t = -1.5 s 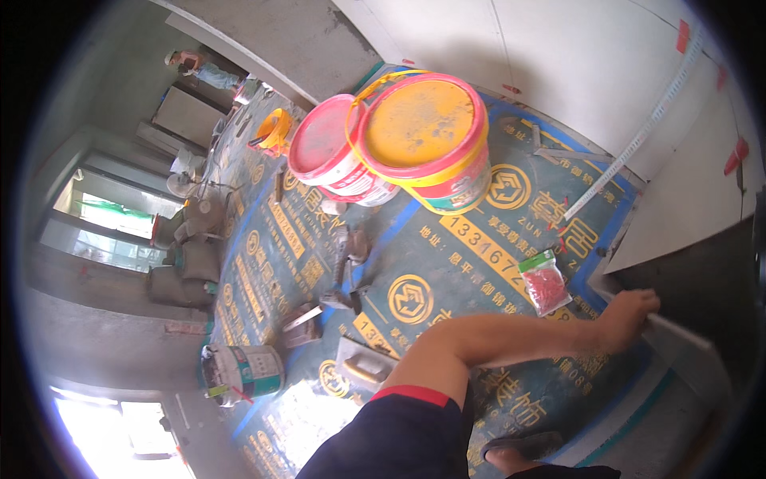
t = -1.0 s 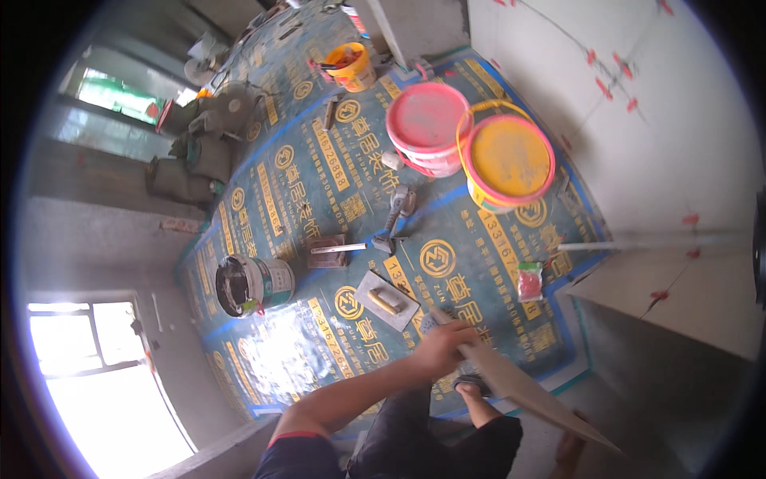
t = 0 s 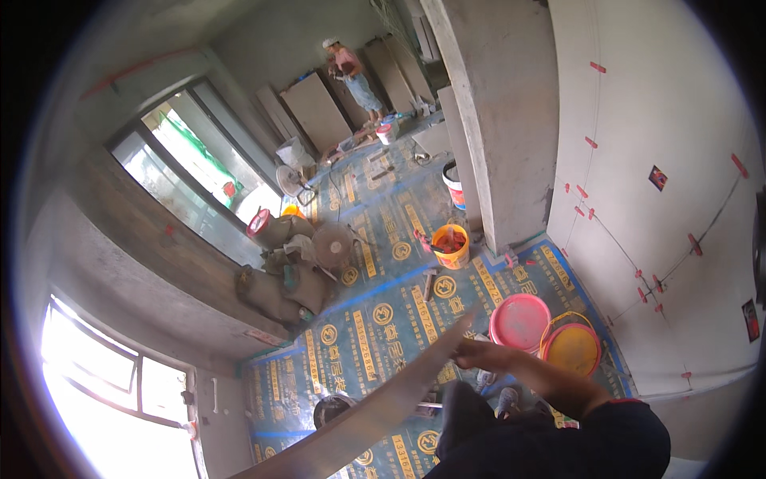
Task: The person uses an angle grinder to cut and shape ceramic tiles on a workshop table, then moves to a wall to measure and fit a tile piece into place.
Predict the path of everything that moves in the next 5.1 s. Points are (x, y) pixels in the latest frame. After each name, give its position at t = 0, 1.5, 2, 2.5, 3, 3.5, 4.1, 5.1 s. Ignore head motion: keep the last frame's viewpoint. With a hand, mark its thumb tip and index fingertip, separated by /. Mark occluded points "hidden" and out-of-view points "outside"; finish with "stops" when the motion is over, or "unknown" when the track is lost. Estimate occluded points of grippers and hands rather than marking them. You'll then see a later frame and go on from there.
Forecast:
large grey ceramic tile: (365, 417) (301, 140) (332, 116) (357, 67) (385, 45) (441, 70) (471, 108) (479, 118)
left hand: (329, 420)/(319, 413) (303, 158)/(304, 165) (325, 116)/(326, 121) (347, 87)/(349, 91) (373, 64)/(376, 67) (433, 66)/(433, 72) (485, 103)/(484, 106) (495, 112)/(495, 116)
right hand: (458, 360)/(440, 342) (319, 132)/(321, 131) (345, 137)/(347, 139) (361, 85)/(365, 87) (389, 52)/(394, 55) (431, 81)/(431, 89) (442, 117)/(436, 122) (449, 130)/(447, 135)

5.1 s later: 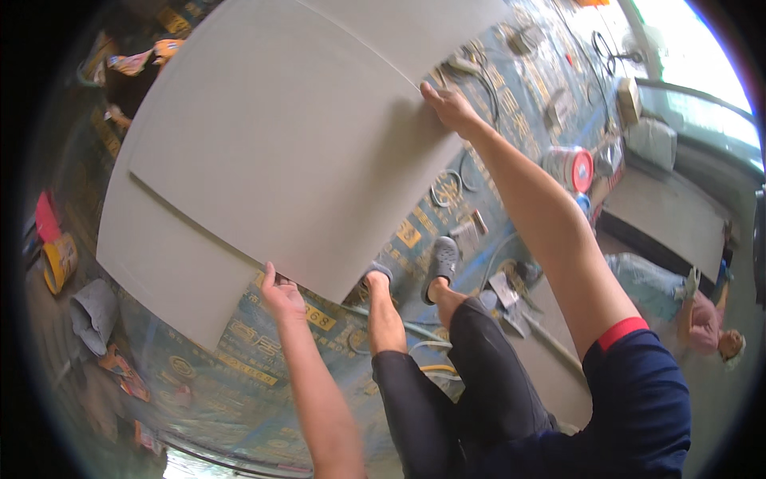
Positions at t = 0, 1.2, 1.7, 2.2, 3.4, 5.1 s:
large grey ceramic tile: (287, 138) (301, 149) stops
teal and silver angle grinder: (463, 193) (463, 193) (463, 193) (463, 193) (463, 193) (409, 226)
left hand: (266, 263)/(273, 258) (284, 323)/(281, 326) (305, 356)/(306, 361) (293, 351)/(291, 355) (299, 374)/(298, 377) (358, 294)/(348, 278)
right hand: (422, 85)/(428, 102) (541, 204)/(555, 203) (546, 234)/(557, 227) (530, 268)/(534, 257) (479, 279)/(480, 274) (367, 215)/(370, 204)

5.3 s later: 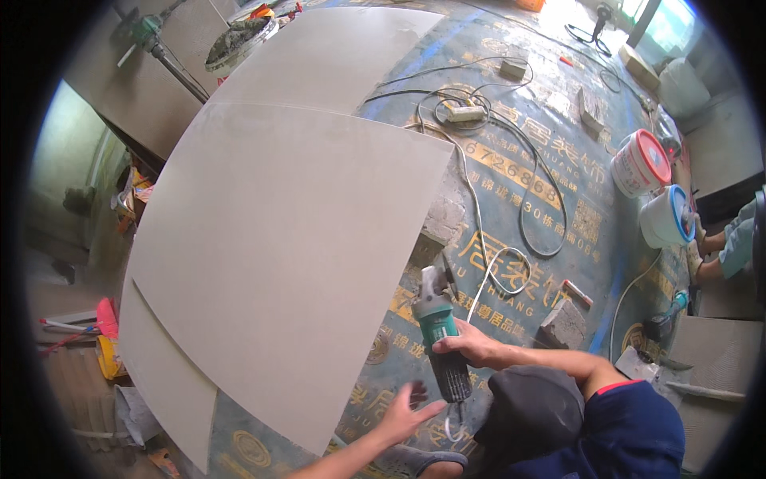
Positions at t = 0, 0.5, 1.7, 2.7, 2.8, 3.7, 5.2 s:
large grey ceramic tile: (281, 251) (281, 251) (281, 251) (294, 280) (294, 282) (293, 285) (291, 290)
teal and silver angle grinder: (439, 329) (499, 301) (486, 360) (379, 470) (381, 468) (384, 466) (386, 462)
left hand: (440, 402)/(421, 385) (483, 359)/(461, 337) outside (260, 390)/(289, 399) stops
right hand: (435, 346)/(427, 328) (477, 288)/(476, 285) (509, 375)/(496, 340) (457, 448)/(436, 414) (458, 448)/(436, 413) stops

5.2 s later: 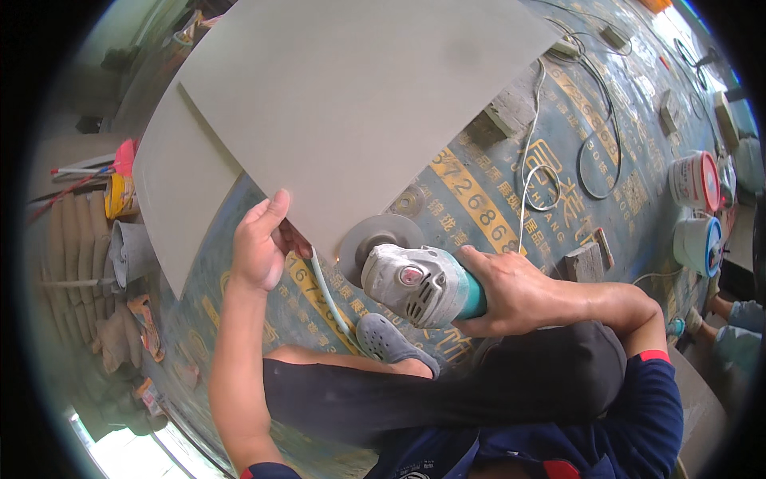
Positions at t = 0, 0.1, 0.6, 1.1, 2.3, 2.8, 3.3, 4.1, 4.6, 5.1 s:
large grey ceramic tile: (353, 108) (357, 105) (362, 101) (370, 99) (388, 81) (386, 78) (396, 63) (399, 60) (398, 55) (399, 54)
teal and silver angle grinder: (421, 285) (428, 280) (479, 220) (463, 237) (469, 230) (522, 171) (497, 192) (515, 167) (515, 166) (558, 119)
right hand: (467, 320)/(464, 266) (470, 317)/(469, 264) (497, 283)/(495, 226) (495, 290)/(490, 234) (506, 278)/(508, 234) (541, 237)/(529, 191) (529, 252)/(523, 205) (544, 228)/(535, 188) (548, 225)/(539, 186) (572, 185)/(562, 159)

